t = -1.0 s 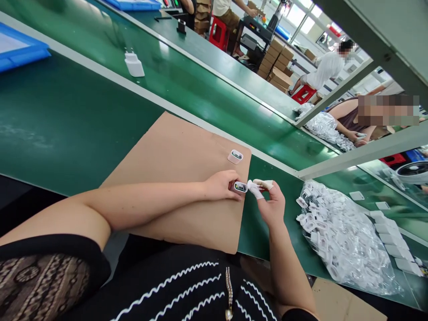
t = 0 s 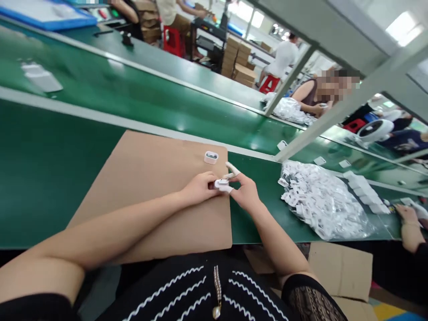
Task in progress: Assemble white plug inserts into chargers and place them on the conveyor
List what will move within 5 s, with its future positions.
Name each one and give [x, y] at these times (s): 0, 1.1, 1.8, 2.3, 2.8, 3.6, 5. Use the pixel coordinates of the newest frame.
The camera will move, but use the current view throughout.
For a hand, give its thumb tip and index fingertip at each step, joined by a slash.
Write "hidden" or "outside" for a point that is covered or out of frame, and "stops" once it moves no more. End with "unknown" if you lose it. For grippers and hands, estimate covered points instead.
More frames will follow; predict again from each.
white charger body: [221, 185] [8, 73] stops
white charger body: [211, 157] [211, 157] [215, 171] [211, 171] [223, 173] [112, 100] [112, 100]
white charger body: [282, 145] [282, 145] [282, 145] [282, 145] [282, 145] [282, 145] [231, 179]
white plug insert: hidden [263, 171] [222, 168] [222, 169] [221, 172] hidden hidden
left hand: [226, 192]/[220, 189] [208, 157]/[210, 138] [222, 177]/[217, 177] [221, 177]/[219, 176] [223, 178]/[220, 176] [201, 123]/[186, 109] [232, 185]/[231, 176]
right hand: [226, 184]/[225, 169] [259, 171]/[261, 166] [228, 172]/[218, 164] [230, 174]/[217, 169] [231, 171]/[232, 160] [289, 178]/[289, 176] [246, 174]/[245, 167]

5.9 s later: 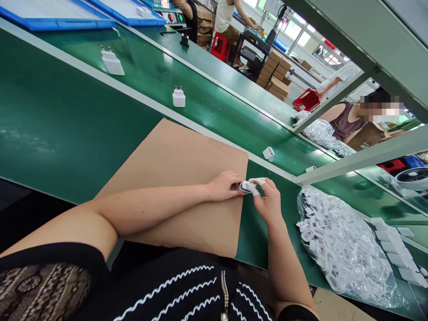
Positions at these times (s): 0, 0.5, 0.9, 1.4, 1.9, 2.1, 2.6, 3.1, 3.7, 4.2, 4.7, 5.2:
white charger body: [245, 187] [244, 186] [244, 186] [245, 187] [227, 126] [215, 116] stops
white charger body: [269, 153] [269, 153] [269, 153] [269, 153] [269, 153] [269, 153] [243, 136] [231, 183] [227, 184] [225, 183] [225, 183] [230, 183]
white plug insert: hidden hidden hidden hidden hidden [305, 232] [268, 194] [248, 178] [238, 180] [230, 182] stops
left hand: [247, 193]/[244, 190] [247, 193]/[244, 189] [246, 193]/[245, 189] [246, 195]/[243, 190] [229, 130]/[224, 128] [228, 126]/[219, 112] [235, 138]/[234, 131] [234, 194]/[234, 178] [228, 191]/[231, 186] [229, 190]/[229, 188] stops
right hand: [254, 187]/[249, 181] [254, 186]/[250, 181] [253, 188]/[248, 186] [249, 188]/[251, 178] [304, 239]/[304, 228] [308, 240]/[306, 226] [271, 205]/[268, 188] [248, 182]/[251, 168] [238, 186]/[241, 175] [232, 183]/[229, 178] [232, 182]/[230, 179] [236, 188]/[239, 174]

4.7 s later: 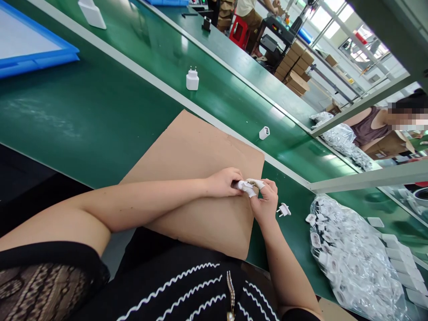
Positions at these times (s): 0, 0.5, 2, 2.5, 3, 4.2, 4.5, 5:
white charger body: [242, 185] [248, 187] [239, 128] stops
white charger body: [264, 133] [264, 133] hidden hidden [267, 195] [259, 190] stops
white plug insert: [284, 210] [284, 210] [273, 195] [275, 198] [278, 197] [262, 189] stops
right hand: [249, 186]/[247, 181] [251, 191]/[256, 178] [270, 197]/[272, 191] [274, 199]/[274, 193] [283, 197]/[279, 192] [268, 194]/[260, 189] [265, 194]/[258, 193] [266, 194]/[261, 195]

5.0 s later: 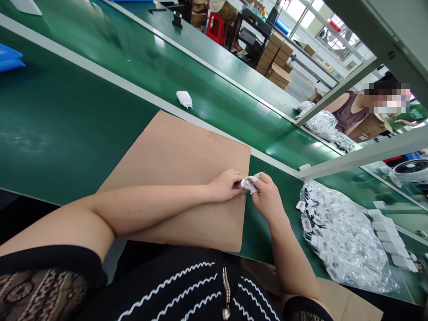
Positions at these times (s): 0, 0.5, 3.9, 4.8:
white charger body: [243, 185] [242, 184] [128, 62] [128, 62]
left hand: [246, 191]/[244, 187] [246, 191]/[244, 188] [241, 122]/[240, 113] unknown

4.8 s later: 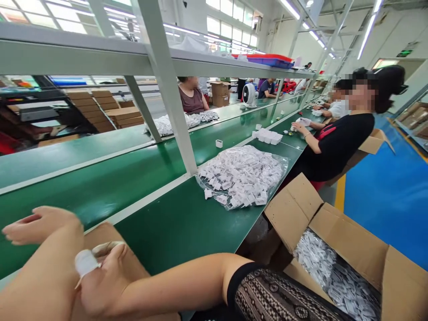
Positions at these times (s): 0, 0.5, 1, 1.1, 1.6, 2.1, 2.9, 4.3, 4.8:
white plug insert: hidden hidden hidden hidden hidden [165, 205] [97, 252] [87, 274] [91, 270]

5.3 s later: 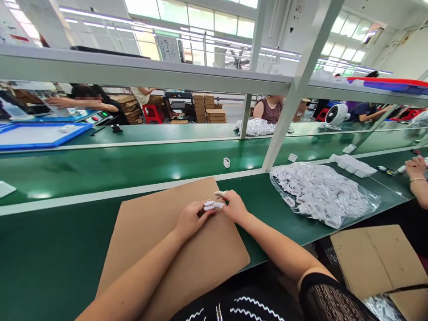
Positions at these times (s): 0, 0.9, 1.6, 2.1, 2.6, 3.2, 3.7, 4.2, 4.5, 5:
white charger body: [209, 205] [109, 175] stops
white charger body: [227, 162] [227, 162] [227, 167] [214, 202] [203, 203] [201, 202] [200, 202] [203, 199] [206, 197] [210, 196]
white plug insert: hidden [282, 181] [251, 193] [236, 191] [222, 195] [219, 199] stops
left hand: [211, 210]/[211, 207] [191, 164]/[176, 160] [217, 172]/[215, 166] [223, 208]/[220, 194] [223, 207]/[222, 201] [223, 206]/[220, 206] stops
right hand: [222, 200]/[218, 194] [286, 186]/[282, 180] [250, 194]/[248, 189] [236, 190]/[236, 189] [221, 195]/[221, 190] [225, 198]/[216, 197] [225, 198]/[217, 200] [227, 200]/[218, 201] [228, 201]/[219, 203] [228, 203]/[222, 205]

